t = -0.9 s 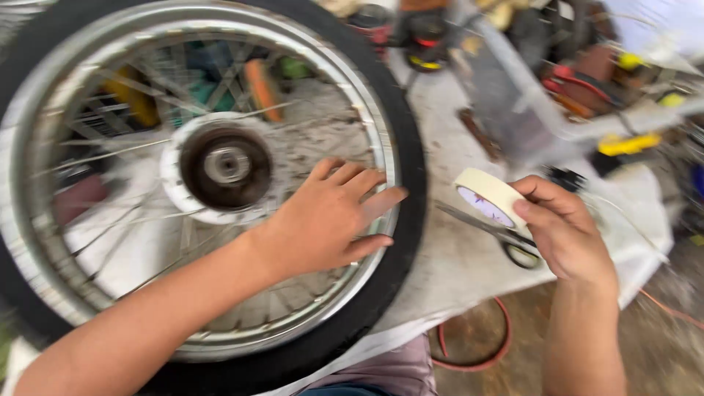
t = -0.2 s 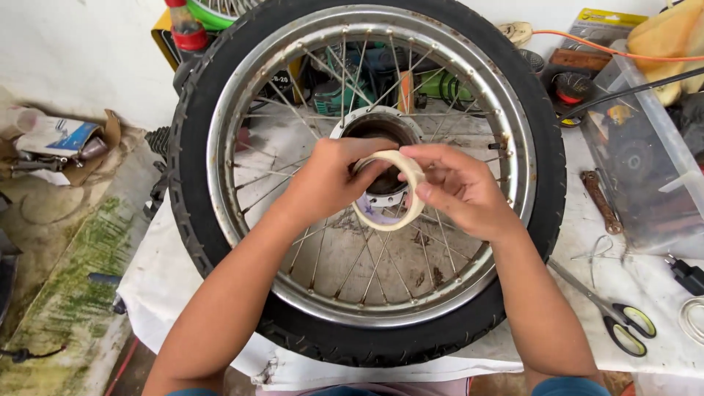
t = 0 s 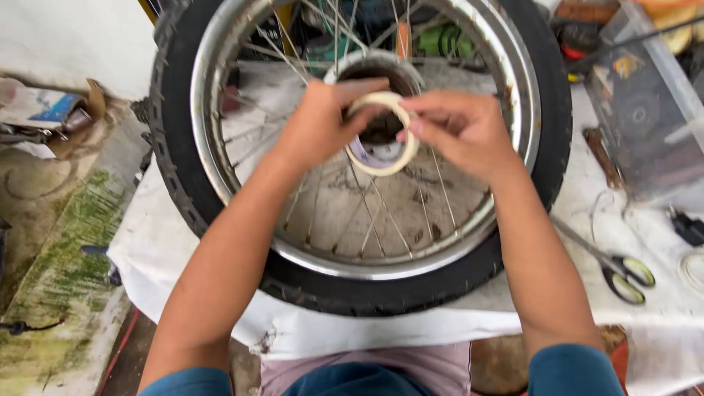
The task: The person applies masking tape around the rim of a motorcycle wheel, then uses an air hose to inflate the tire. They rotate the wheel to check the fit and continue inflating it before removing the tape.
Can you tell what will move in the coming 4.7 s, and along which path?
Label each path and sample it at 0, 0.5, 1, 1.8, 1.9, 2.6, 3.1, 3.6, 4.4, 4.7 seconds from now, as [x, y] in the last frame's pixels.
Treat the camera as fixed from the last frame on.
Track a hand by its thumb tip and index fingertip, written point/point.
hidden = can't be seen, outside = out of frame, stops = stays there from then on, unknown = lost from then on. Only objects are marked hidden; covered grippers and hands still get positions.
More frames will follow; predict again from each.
roll of cream masking tape: [380, 133] outside outside outside outside outside outside outside outside [124, 318]
strip of masking tape: hidden hidden hidden [411, 394] outside outside [459, 393] outside outside outside
left hand: [382, 109]/[393, 83] [374, 335]/[353, 347] outside outside/[344, 395] outside/[348, 364] outside outside [379, 395]/[369, 392] [352, 379]/[348, 373] [190, 266]/[152, 229]
right hand: [408, 130]/[401, 107] [420, 346]/[415, 347] [420, 363]/[414, 354] outside outside [569, 358]/[572, 351] [599, 354]/[606, 356] [584, 370]/[625, 356] outside outside

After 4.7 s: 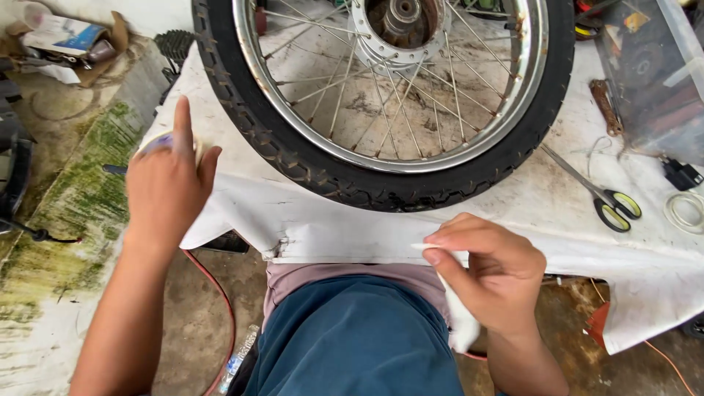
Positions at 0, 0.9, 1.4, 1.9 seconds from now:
roll of cream masking tape: [168, 152] [202, 126] stops
strip of masking tape: [458, 297] [399, 215] [371, 200] [369, 177]
left hand: [216, 148]/[186, 103] [349, 257]/[355, 246] [278, 205]/[293, 187] [289, 162]/[291, 159]
right hand: [423, 255]/[434, 250] [471, 171]/[520, 155] [457, 202]/[456, 191] [448, 195]/[442, 190]

